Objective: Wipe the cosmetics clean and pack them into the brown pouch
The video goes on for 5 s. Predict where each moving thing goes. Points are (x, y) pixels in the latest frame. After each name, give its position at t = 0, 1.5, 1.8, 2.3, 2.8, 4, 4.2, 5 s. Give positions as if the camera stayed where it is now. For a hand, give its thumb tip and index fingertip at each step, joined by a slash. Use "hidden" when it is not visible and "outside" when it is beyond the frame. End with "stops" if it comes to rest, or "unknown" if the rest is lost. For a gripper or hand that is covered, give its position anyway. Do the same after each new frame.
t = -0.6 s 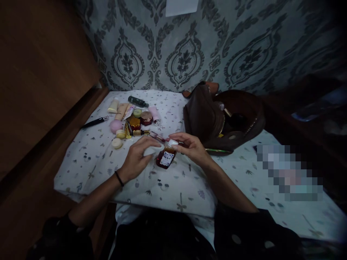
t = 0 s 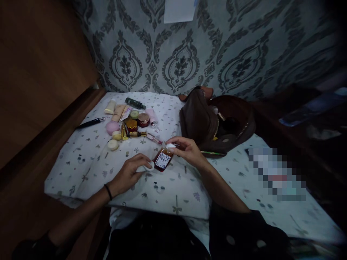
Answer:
amber bottle with white cap: (164, 158) (164, 142) (164, 142) (166, 140) (165, 145) (165, 160) (165, 156) (249, 114)
white wipe: (145, 168) (147, 149) (145, 147) (146, 146) (146, 152) (165, 154) (155, 145) (220, 159)
left hand: (144, 169)/(152, 168) (157, 148)/(154, 138) (154, 147)/(150, 136) (154, 146)/(153, 145) (153, 147)/(153, 145) (167, 153)/(170, 149) (162, 138)/(160, 144) (220, 162)/(235, 148)
right hand: (169, 150)/(167, 144) (165, 149)/(165, 135) (162, 148)/(164, 138) (164, 145)/(169, 137) (161, 149)/(163, 133) (158, 162)/(156, 156) (159, 162)/(162, 158) (247, 111)/(248, 106)

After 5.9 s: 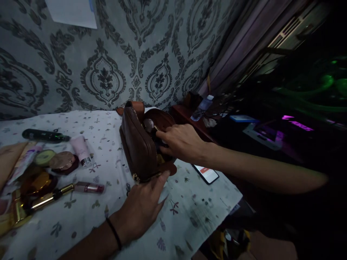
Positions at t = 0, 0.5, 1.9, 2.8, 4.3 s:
left hand: (160, 196)/(170, 171) (161, 198)/(169, 172) (152, 186)/(159, 164) (149, 186)/(158, 164) (148, 185)/(158, 168)
right hand: (161, 146)/(161, 139) (158, 143)/(156, 142) (178, 161)/(167, 157) (174, 162)/(165, 159) (158, 171)/(162, 165)

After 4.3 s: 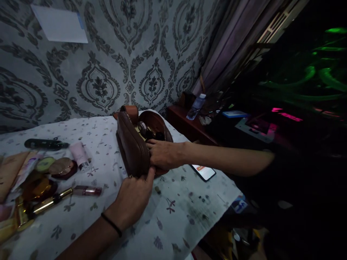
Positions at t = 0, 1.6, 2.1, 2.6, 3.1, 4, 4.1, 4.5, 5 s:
right hand: (152, 171)/(156, 165) (151, 152)/(148, 153) (160, 141)/(158, 137) (158, 146)/(161, 146) (161, 150)/(163, 145) (164, 150)/(161, 146) (163, 149)/(161, 146) (163, 149)/(161, 146) (153, 154)/(156, 153)

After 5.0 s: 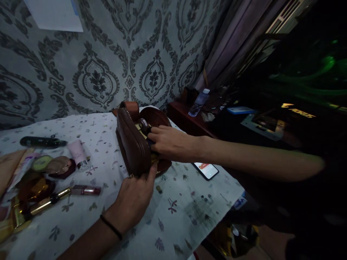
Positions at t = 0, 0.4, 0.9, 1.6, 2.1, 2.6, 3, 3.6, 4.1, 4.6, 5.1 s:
right hand: (154, 153)/(157, 151) (152, 168)/(157, 162) (154, 167)/(159, 163) (162, 140)/(157, 136) (165, 147)/(156, 146) (164, 145)/(163, 149) (163, 147)/(165, 150) (163, 148)/(164, 149) (159, 149)/(156, 147) (163, 139)/(163, 147) (162, 142)/(163, 152)

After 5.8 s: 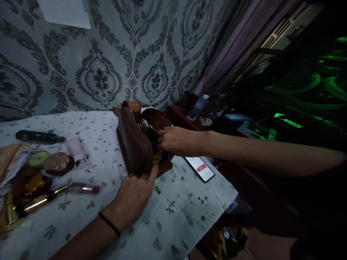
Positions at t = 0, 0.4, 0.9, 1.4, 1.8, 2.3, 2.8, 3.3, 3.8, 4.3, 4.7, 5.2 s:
right hand: (165, 146)/(167, 151) (167, 158)/(171, 159) (158, 169)/(158, 169) (157, 168)/(161, 167) (159, 164)/(156, 166) (154, 161)/(149, 164) (154, 161)/(149, 163) (163, 138)/(166, 142) (165, 148)/(166, 150) (153, 152)/(154, 155) (152, 152)/(153, 154) (157, 149)/(151, 148)

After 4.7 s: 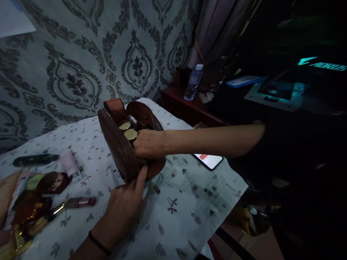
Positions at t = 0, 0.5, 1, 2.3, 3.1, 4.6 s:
white wipe: (144, 193) hidden hidden hidden (61, 234) (24, 233)
pink lip gloss tube: (81, 202) (81, 202) (81, 202) (81, 202) (82, 198) (56, 213)
left hand: (138, 189)/(145, 166) (136, 191)/(147, 166) (136, 191)/(148, 166) (132, 200)/(141, 172) (63, 229)/(70, 224) (19, 236)/(32, 218)
right hand: (141, 152)/(144, 153) (143, 148)/(138, 148) (144, 136)/(150, 133) (149, 102)/(150, 111) (83, 205)/(83, 196) (37, 231)/(41, 222)

